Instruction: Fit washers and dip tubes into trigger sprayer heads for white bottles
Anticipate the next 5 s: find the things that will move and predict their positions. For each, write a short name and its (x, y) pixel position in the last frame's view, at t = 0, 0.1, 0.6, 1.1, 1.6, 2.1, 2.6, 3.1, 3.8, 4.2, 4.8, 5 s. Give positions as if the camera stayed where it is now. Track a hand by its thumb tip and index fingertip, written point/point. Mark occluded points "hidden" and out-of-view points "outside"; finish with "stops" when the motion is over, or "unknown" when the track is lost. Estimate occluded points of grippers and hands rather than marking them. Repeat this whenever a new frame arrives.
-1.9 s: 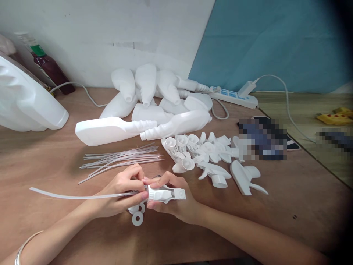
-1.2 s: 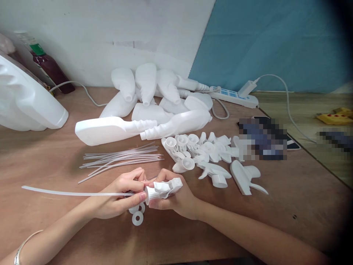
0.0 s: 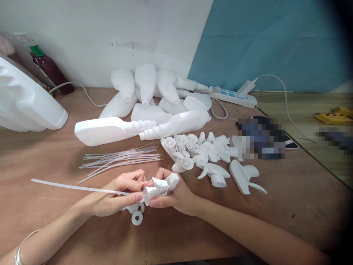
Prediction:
white trigger sprayer head: (162, 188) (162, 188) (164, 184) (164, 183) (163, 186) (163, 186) (162, 187) (163, 188) (165, 187) (161, 187) (120, 153) (124, 158)
thin white dip tube: (87, 189) (88, 188) (91, 177) (85, 171) (85, 148) (108, 136) (90, 132) (109, 165) (114, 166) hidden hidden hidden
left hand: (145, 194)/(134, 207) (144, 194)/(130, 207) (138, 191)/(121, 200) (138, 192)/(125, 201) (131, 184)/(117, 193) (137, 175)/(133, 184) (120, 163)/(123, 161) (74, 183)/(70, 180) (125, 199)/(129, 183) (149, 200)/(155, 182) (123, 159)/(117, 149) (129, 166)/(121, 154)
right hand: (150, 208)/(160, 189) (152, 205)/(160, 187) (155, 198)/(161, 184) (155, 198)/(162, 183) (155, 202)/(160, 187) (153, 205)/(158, 189) (154, 205)/(158, 188) (155, 206)/(158, 189) (158, 203)/(158, 188) (156, 214)/(156, 185) (157, 189)/(147, 184) (156, 187)/(148, 188)

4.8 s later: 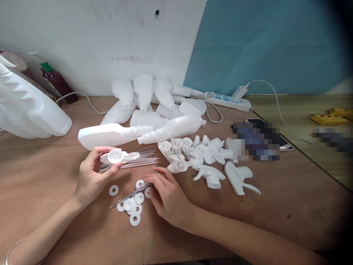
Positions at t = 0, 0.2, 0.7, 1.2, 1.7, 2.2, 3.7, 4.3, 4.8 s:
white trigger sprayer head: (119, 156) (123, 160) (122, 165) (120, 168) (115, 186) (111, 193) (114, 196) (114, 196) (110, 192)
clear-handled screwdriver: (136, 192) (135, 190) (141, 195) (149, 185) (148, 195) (151, 194) (153, 196) (154, 193) (152, 180)
left hand: (121, 162)/(116, 153) (127, 168)/(120, 157) (125, 172)/(122, 159) (126, 174)/(126, 160) (118, 163)/(126, 170) (129, 169)/(130, 176) (131, 172)/(131, 181) (131, 172)/(128, 184) (128, 170)/(125, 180)
right hand: (154, 190)/(144, 185) (152, 188)/(145, 189) (165, 205)/(161, 193) (162, 203)/(162, 190) (150, 205)/(157, 202) (151, 204)/(153, 197) (154, 202)/(156, 202) (156, 195)/(163, 199) (157, 179)/(163, 183)

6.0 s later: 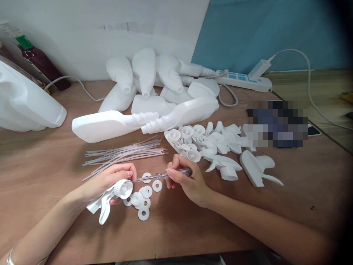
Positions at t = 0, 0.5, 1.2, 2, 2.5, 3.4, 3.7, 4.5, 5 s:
white trigger sprayer head: (111, 197) (111, 201) (114, 200) (112, 197) (111, 207) (115, 203) (114, 202) (102, 178) (110, 187)
clear-handled screwdriver: (162, 176) (164, 188) (165, 186) (162, 176) (161, 182) (163, 184) (165, 183) (157, 179) (154, 169)
left hand: (136, 172)/(133, 183) (139, 175)/(135, 186) (138, 173)/(135, 183) (136, 171)/(133, 182) (143, 186)/(139, 188) (140, 181)/(139, 183) (139, 183)/(137, 180) (109, 151)/(111, 155) (113, 162)/(114, 167)
right hand: (167, 170)/(176, 175) (168, 188)/(177, 190) (170, 183)/(182, 191) (166, 170)/(174, 175) (163, 176)/(172, 179) (167, 175)/(175, 179) (169, 176)/(178, 180) (162, 182)/(166, 181) (162, 177)/(166, 178)

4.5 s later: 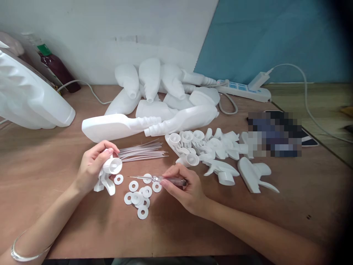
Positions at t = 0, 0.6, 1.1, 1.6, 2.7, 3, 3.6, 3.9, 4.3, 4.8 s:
white trigger sprayer head: (108, 174) (114, 184) (113, 189) hidden (213, 210) (202, 196) (207, 208) (201, 218) (198, 202) (206, 198)
clear-handled screwdriver: (158, 180) (154, 170) (150, 175) (146, 182) (153, 181) stops
left hand: (115, 150)/(117, 154) (118, 161)/(118, 166) (112, 168)/(113, 171) unknown
right hand: (162, 182)/(166, 182) (163, 178)/(166, 179) (164, 184)/(162, 185) (153, 210)/(151, 194) (209, 217)/(206, 211) (211, 199)/(207, 192) (212, 211)/(209, 202) (201, 221)/(195, 216) (197, 209)/(192, 199) (210, 205)/(203, 194)

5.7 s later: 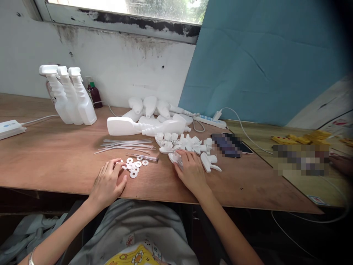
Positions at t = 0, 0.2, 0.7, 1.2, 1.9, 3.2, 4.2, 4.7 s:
white plastic bottle: (85, 106) (85, 106) (85, 106) (84, 103) (84, 103) (91, 114) (114, 178) (106, 199)
white trigger sprayer head with dip tube: (74, 72) (74, 72) (74, 72) (74, 72) (75, 72) (122, 83) (178, 169) (175, 172)
left hand: (125, 175)/(127, 166) (125, 175)/(126, 165) (89, 110)/(80, 106) (97, 118)/(91, 113) (94, 115)/(90, 112) (82, 133)/(83, 134) unknown
right hand: (177, 162)/(176, 153) (176, 162)/(177, 151) (177, 161)/(178, 150) (177, 160)/(179, 150) (177, 161)/(177, 152) (174, 164)/(175, 153) (170, 169)/(168, 166) (167, 181)/(166, 171)

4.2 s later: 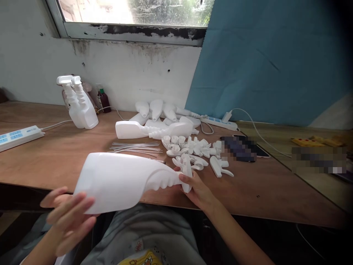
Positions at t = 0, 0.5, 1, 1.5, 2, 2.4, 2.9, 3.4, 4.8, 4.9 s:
white plastic bottle: (122, 180) (115, 201) (108, 200) (123, 184) (124, 175) (116, 185) (93, 147) (121, 97) (154, 119) (154, 120)
white trigger sprayer head with dip tube: (186, 174) (183, 176) (184, 175) (188, 175) (187, 176) (186, 177) (204, 179) (239, 182) (227, 183) (226, 183)
right hand: (178, 173)/(176, 170) (174, 185)/(174, 175) (171, 190)/(172, 179) (170, 190)/(174, 176) (174, 177)/(176, 171) (172, 179)/(174, 174) (183, 177)/(194, 175) (217, 168)/(229, 172) (203, 172)/(215, 176) (202, 172)/(213, 175)

